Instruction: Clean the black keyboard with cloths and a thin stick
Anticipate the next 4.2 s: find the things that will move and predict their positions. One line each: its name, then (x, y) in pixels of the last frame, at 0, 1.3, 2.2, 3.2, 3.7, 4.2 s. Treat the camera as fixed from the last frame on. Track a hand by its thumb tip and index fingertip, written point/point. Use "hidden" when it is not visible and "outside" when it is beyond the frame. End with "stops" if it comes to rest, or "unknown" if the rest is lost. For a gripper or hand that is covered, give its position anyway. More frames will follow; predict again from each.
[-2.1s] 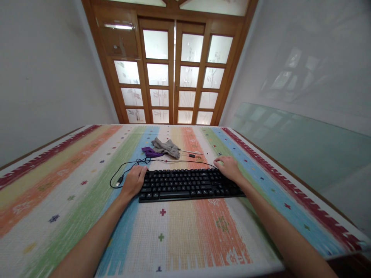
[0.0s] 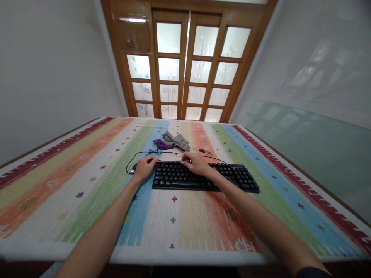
thin white toothbrush-like cleaning stick: (176, 154) (173, 162) (187, 163) (209, 165) (218, 165) (225, 164)
right hand: (182, 162)/(182, 163) (184, 164)/(182, 165) (199, 164)/(196, 165) (222, 164)/(220, 168) (232, 165)/(229, 168) (238, 163)/(236, 166)

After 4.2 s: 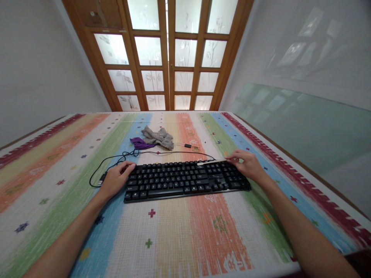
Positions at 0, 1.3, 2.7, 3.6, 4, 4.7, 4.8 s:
thin white toothbrush-like cleaning stick: (213, 161) (218, 161) (222, 160) (227, 159) (221, 160) (226, 159) (224, 160)
right hand: (227, 159)/(225, 162) (228, 155)/(231, 158) (232, 155)/(234, 158) (235, 153)/(239, 158) (230, 155)/(234, 160) (236, 153)/(238, 158) (234, 154)/(236, 159)

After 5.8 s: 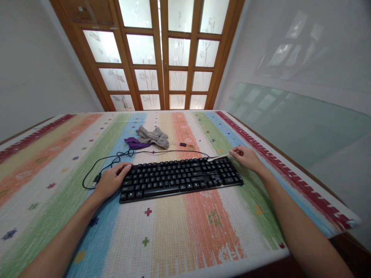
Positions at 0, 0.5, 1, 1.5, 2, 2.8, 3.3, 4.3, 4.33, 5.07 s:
thin white toothbrush-like cleaning stick: (221, 157) (212, 158) (222, 156) (215, 154) (170, 168) (138, 170) (148, 170) (211, 163) (213, 162) (234, 159)
right hand: (229, 152)/(231, 156) (222, 153)/(224, 156) (232, 152)/(233, 154) (225, 150)/(227, 155) (181, 161)/(187, 166) (145, 165)/(153, 169) (160, 165)/(166, 169) (221, 159)/(226, 161) (223, 158)/(227, 161) (242, 154)/(243, 156)

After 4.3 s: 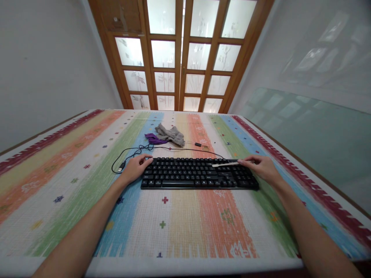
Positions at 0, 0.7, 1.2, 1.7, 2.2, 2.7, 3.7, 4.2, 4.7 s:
thin white toothbrush-like cleaning stick: (227, 164) (249, 164) (257, 165) (250, 159) (243, 152) (203, 168) (155, 170) (156, 169) (168, 169)
right hand: (239, 161)/(242, 165) (259, 160)/(260, 162) (267, 162)/(266, 166) unknown

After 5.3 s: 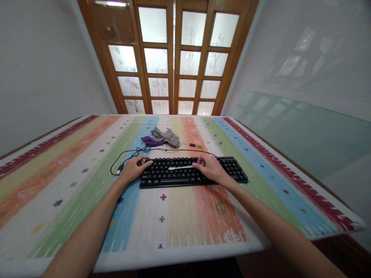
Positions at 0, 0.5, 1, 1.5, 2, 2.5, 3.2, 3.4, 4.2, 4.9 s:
thin white toothbrush-like cleaning stick: (183, 167) (200, 166) (212, 166) (228, 165) (237, 164) (247, 164) (245, 164) (242, 165) (240, 165) (245, 165)
right hand: (194, 164)/(199, 166) (211, 162)/(216, 162) (220, 161)/(227, 164) (236, 161)/(240, 164) (246, 161)/(251, 163) (255, 161)/(254, 163) (253, 159)/(257, 168) (248, 160)/(254, 168) (246, 159)/(252, 168) (253, 159)/(257, 167)

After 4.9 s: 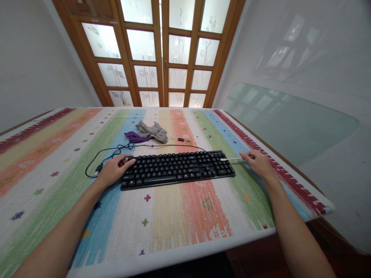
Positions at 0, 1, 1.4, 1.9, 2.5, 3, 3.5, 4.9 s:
thin white toothbrush-like cleaning stick: (233, 158) (176, 173) (148, 173) (135, 175) (137, 174) (139, 173) (154, 172) (197, 166)
right hand: (241, 153)/(244, 160) (190, 165)/(192, 170) (163, 169)/(165, 173) (148, 171)/(155, 175) (147, 174)/(149, 176) (153, 171)/(153, 174) (167, 169)/(169, 173) (206, 162)/(213, 165)

